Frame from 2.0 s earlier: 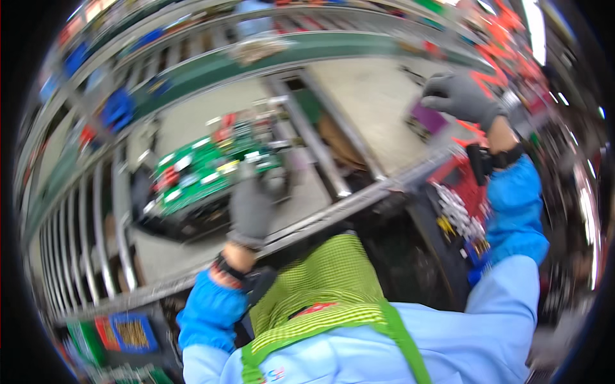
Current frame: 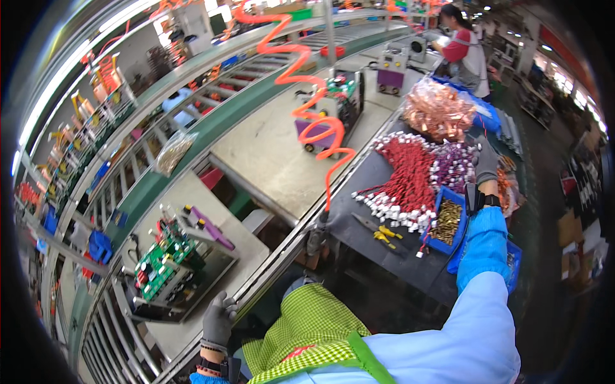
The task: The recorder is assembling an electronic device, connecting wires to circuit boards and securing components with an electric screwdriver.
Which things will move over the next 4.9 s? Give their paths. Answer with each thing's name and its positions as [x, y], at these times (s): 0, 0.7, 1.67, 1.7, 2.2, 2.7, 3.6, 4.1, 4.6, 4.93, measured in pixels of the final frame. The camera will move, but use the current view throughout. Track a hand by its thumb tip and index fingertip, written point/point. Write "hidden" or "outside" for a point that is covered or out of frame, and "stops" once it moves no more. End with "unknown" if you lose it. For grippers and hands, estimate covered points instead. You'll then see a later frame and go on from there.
red and black twisted wire: hidden [249, 257] [188, 304] [191, 302] [191, 288] [196, 255] [224, 314] [221, 306] [205, 305] [210, 306]
purple twisted wire: hidden [261, 264] [216, 273] [216, 267] [200, 232] [207, 231] [225, 257] [218, 263] [224, 220] [236, 208]
left hand: [220, 296]/[228, 292] [239, 272]/[246, 240] [195, 301]/[209, 296] [197, 299]/[212, 296] [210, 284]/[206, 267] [208, 248]/[216, 243] [234, 298]/[245, 291] [228, 294]/[242, 296] [210, 292]/[220, 287] [215, 294]/[222, 289]
right hand: [483, 145]/[479, 150] [271, 268]/[276, 262] [205, 295]/[198, 291] [206, 296]/[200, 293] [193, 230]/[187, 229] [204, 229]/[199, 228] [233, 280]/[233, 281] [231, 294]/[228, 290] [215, 244]/[214, 240] [224, 234]/[236, 231]

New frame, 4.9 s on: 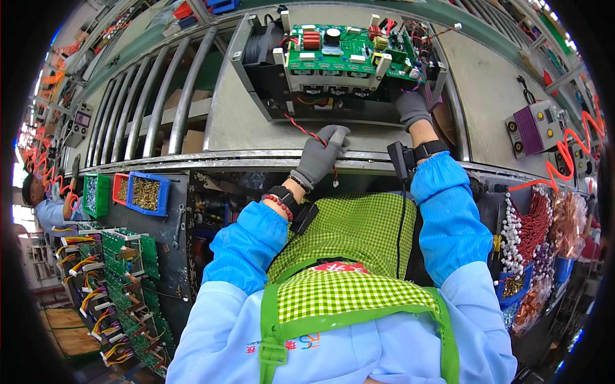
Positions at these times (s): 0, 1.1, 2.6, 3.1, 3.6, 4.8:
red and black twisted wire: [317, 137] [322, 166] [404, 81] [404, 77] [404, 82] [427, 96]
left hand: [342, 133]/[348, 133] [372, 180]/[374, 170] [406, 88]/[412, 90] [407, 87]/[415, 91] [406, 87]/[414, 90] [283, 113]/[252, 100]
right hand: [387, 90]/[393, 98] [366, 118]/[375, 99] [420, 78]/[411, 62] [421, 72]/[412, 61] [414, 80]/[405, 67] [392, 127]/[399, 119]

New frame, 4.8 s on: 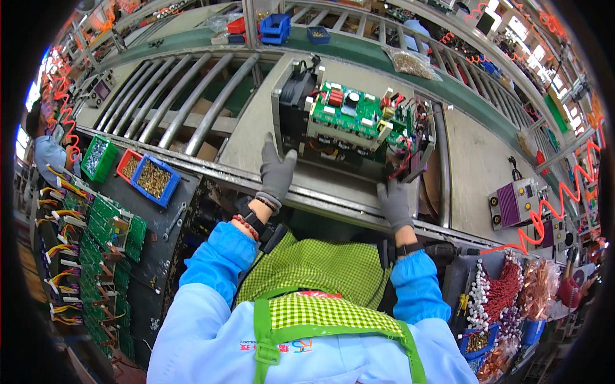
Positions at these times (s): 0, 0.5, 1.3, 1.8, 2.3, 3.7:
open electronic device chassis with green circuit board: [353, 122] [356, 128] [350, 148] [344, 144] [365, 148] [369, 141]
left hand: [292, 155]/[268, 136] [321, 152]/[271, 130] [268, 208]/[277, 175] [262, 141]/[284, 149] [297, 101]/[298, 103] [298, 110]/[302, 110]
right hand: [380, 186]/[387, 180] [431, 147]/[422, 145] [392, 124]/[394, 112] [403, 147]/[407, 141] [383, 212]/[391, 194] [331, 196]/[334, 186]

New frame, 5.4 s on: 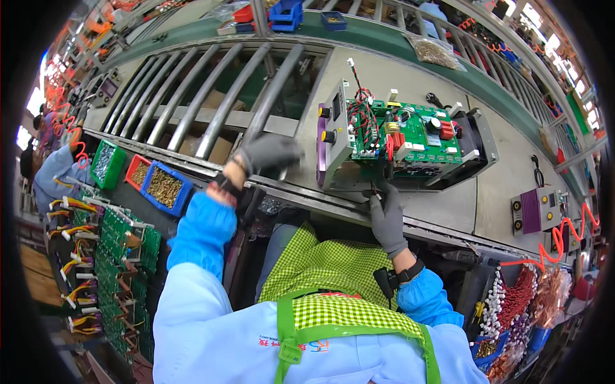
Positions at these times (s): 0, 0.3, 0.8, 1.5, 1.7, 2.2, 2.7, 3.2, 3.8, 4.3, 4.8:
gray powered screwdriver: [463, 257] [463, 257] [463, 257] [463, 257] [463, 257] [463, 255] [463, 253] [463, 251] [527, 266] [459, 258] [449, 268]
left hand: [301, 157]/[301, 160] [361, 198]/[363, 196] [372, 181]/[366, 176] [367, 169]/[356, 169] [365, 169]/[356, 169] [362, 173]/[355, 173] [366, 168]/[364, 163] [172, 184]/[167, 180] [169, 176]/[169, 174] [170, 174]/[168, 173] [148, 162]/[145, 155]
right hand: [367, 202]/[370, 189] [370, 195]/[365, 190] [391, 199]/[391, 192] [443, 201]/[446, 194] [442, 200]/[445, 193] [449, 176]/[456, 166] [447, 183]/[450, 176] [467, 259]/[483, 250] [511, 286]/[513, 275] [455, 273]/[448, 254] [443, 282]/[438, 260]

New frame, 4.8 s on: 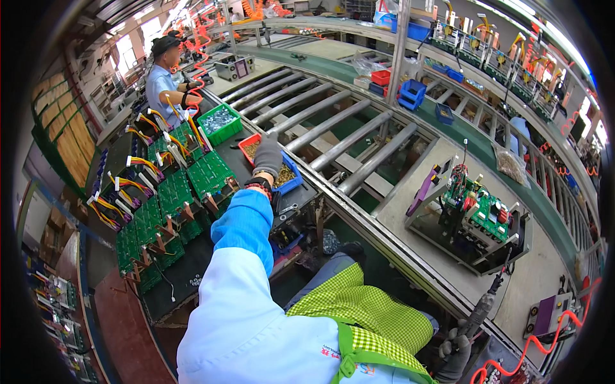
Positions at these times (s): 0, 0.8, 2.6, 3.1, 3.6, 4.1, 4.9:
gray powered screwdriver: [475, 319] [424, 329] [438, 340] [438, 333] [441, 318] [449, 314] [448, 315]
small brass screw: hidden [444, 252] [470, 278] [468, 276] [472, 266] [470, 266] hidden
left hand: [273, 143]/[274, 137] [445, 240]/[452, 238] [465, 271]/[464, 274] [465, 266]/[467, 268] [471, 265]/[463, 265] [469, 262]/[466, 256] [472, 264]/[468, 259]
right hand: [463, 336]/[464, 321] [407, 358]/[412, 345] [425, 358]/[423, 351] [425, 351]/[424, 343] [431, 329]/[427, 328] [446, 324]/[434, 326] [450, 320]/[433, 323]

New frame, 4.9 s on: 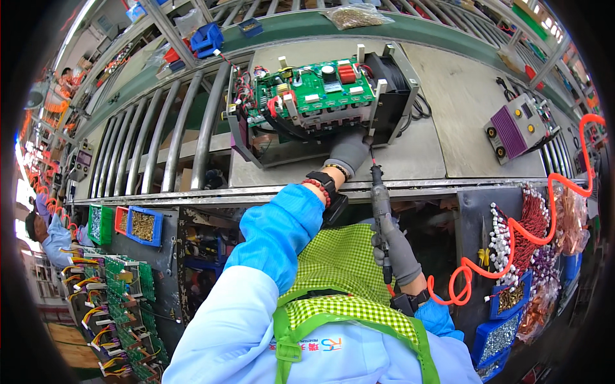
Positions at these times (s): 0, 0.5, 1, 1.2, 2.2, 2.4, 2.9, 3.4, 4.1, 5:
gray powered screwdriver: [382, 213] [388, 221] [353, 236] [346, 239] [332, 227] [331, 225] [349, 241] [340, 249] [351, 241] [332, 242]
small brass screw: hidden hidden hidden hidden hidden hidden [301, 165] [297, 182] [314, 165] [289, 171]
left hand: [372, 138]/[365, 136] [376, 147]/[369, 144] [126, 191]/[124, 196] [138, 212]/[135, 212] [129, 132]/[135, 131] [197, 120]/[211, 125] [290, 156]/[303, 159] [289, 175]/[304, 178] [287, 159]/[288, 162] [285, 161]/[289, 169]
right hand: [388, 217]/[375, 231] [383, 241]/[379, 235] [363, 269]/[361, 253] [355, 272]/[358, 257] [339, 264]/[340, 248] [337, 268]/[337, 247] [348, 278]/[351, 258] [349, 281]/[343, 268] [355, 273]/[347, 261] [337, 269]/[332, 260]

